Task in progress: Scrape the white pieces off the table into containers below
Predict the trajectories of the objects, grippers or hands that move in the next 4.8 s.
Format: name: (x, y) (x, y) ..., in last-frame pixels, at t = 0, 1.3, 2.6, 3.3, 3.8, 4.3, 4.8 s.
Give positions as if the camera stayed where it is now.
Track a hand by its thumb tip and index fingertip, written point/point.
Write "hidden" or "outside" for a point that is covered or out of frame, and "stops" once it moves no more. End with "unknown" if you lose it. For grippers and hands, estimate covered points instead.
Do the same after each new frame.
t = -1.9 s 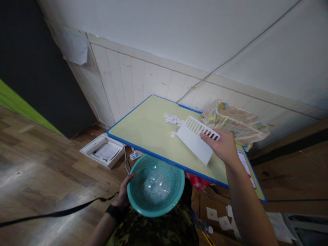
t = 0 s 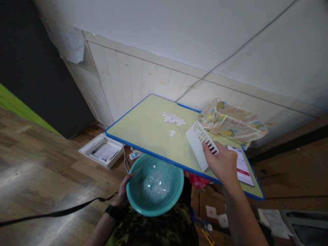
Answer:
white slotted plastic scraper: (201, 144) (206, 146) (205, 158) (203, 168) (217, 143) (200, 133) (198, 133)
teal plastic basket: (155, 184) (156, 185) (164, 193) (165, 190) (165, 191) (165, 183) (165, 177)
left hand: (136, 176)/(139, 174) (138, 177)/(140, 177) (141, 174)/(144, 175) stops
right hand: (206, 145)/(207, 149) (213, 149)/(210, 147) (211, 163)/(206, 160) (211, 175)/(204, 170) (223, 149)/(221, 146) (206, 136)/(203, 134) (204, 137)/(201, 134)

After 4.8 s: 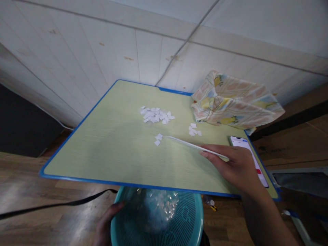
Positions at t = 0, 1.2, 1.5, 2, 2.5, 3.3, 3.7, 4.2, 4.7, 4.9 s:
white slotted plastic scraper: (195, 147) (207, 206) (206, 199) (198, 136) (194, 135) (199, 141) (198, 140) (211, 169) (200, 163) (212, 202)
teal plastic basket: (157, 217) (156, 223) (156, 224) (155, 225) (155, 224) (153, 224) (154, 226) (158, 241) outside outside
right hand: (206, 154)/(200, 150) (236, 209)/(218, 200) (229, 203)/(217, 195) (205, 143)/(201, 136) (201, 140)/(197, 136) (208, 146)/(204, 142) (210, 148)/(205, 143) (223, 179)/(217, 173) (213, 173)/(206, 164) (229, 212)/(218, 203)

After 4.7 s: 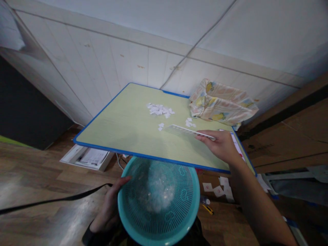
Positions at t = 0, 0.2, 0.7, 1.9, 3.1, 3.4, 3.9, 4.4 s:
white slotted plastic scraper: (191, 133) (197, 151) (207, 165) (195, 171) (190, 137) (186, 122) (163, 116) (163, 119)
teal plastic basket: (159, 197) (160, 197) (161, 196) (160, 196) (156, 199) (156, 200) (152, 198) (144, 193)
left hand: (133, 179)/(137, 179) (134, 178)/(138, 178) (135, 178)/(139, 178) (134, 178)/(137, 178) (130, 180)/(135, 182) (131, 181)/(136, 181) (127, 180)/(132, 179) (119, 181)/(122, 178)
right hand: (199, 137)/(195, 134) (206, 156)/(200, 152) (216, 173)/(208, 167) (207, 177)/(199, 170) (198, 141)/(194, 137) (195, 127)/(192, 123) (172, 118)/(172, 118) (169, 119)/(169, 120)

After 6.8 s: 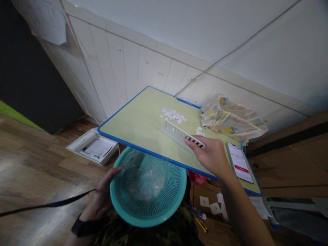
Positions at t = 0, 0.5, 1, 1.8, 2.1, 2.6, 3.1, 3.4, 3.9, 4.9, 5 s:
white slotted plastic scraper: (182, 137) (182, 141) (181, 144) (176, 161) (182, 138) (173, 132) (177, 140) (175, 147) (174, 156) (176, 150) (177, 150)
right hand: (190, 142)/(186, 141) (189, 148)/(183, 145) (188, 151)/(182, 147) (186, 167)/(180, 164) (189, 143)/(186, 140) (178, 138)/(175, 136) (184, 146)/(179, 144) (183, 153)/(178, 150) (182, 164)/(176, 161) (184, 158)/(178, 155) (185, 157)/(179, 154)

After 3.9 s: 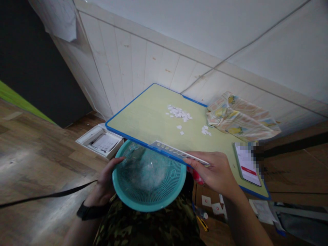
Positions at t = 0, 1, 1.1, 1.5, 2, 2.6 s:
white slotted plastic scraper: (179, 153) (182, 147) (183, 147) (185, 147) (196, 122) (195, 120)
right hand: (188, 161)/(181, 158) (190, 155)/(184, 151) (191, 154)/(185, 151) (194, 155)/(189, 151) (202, 125)/(201, 125) (201, 123)/(199, 123)

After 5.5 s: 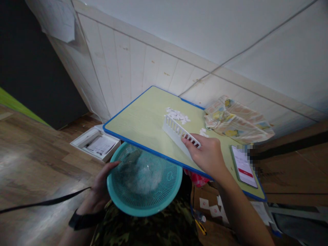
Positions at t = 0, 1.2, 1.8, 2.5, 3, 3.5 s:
white slotted plastic scraper: (180, 135) (168, 147) (178, 127) (172, 133) (169, 142) (165, 155)
right hand: (186, 139)/(184, 140) (174, 156)/(168, 154) (182, 136)/(181, 137) (178, 143)/(174, 140) (176, 150)/(171, 147) (175, 162)/(168, 161)

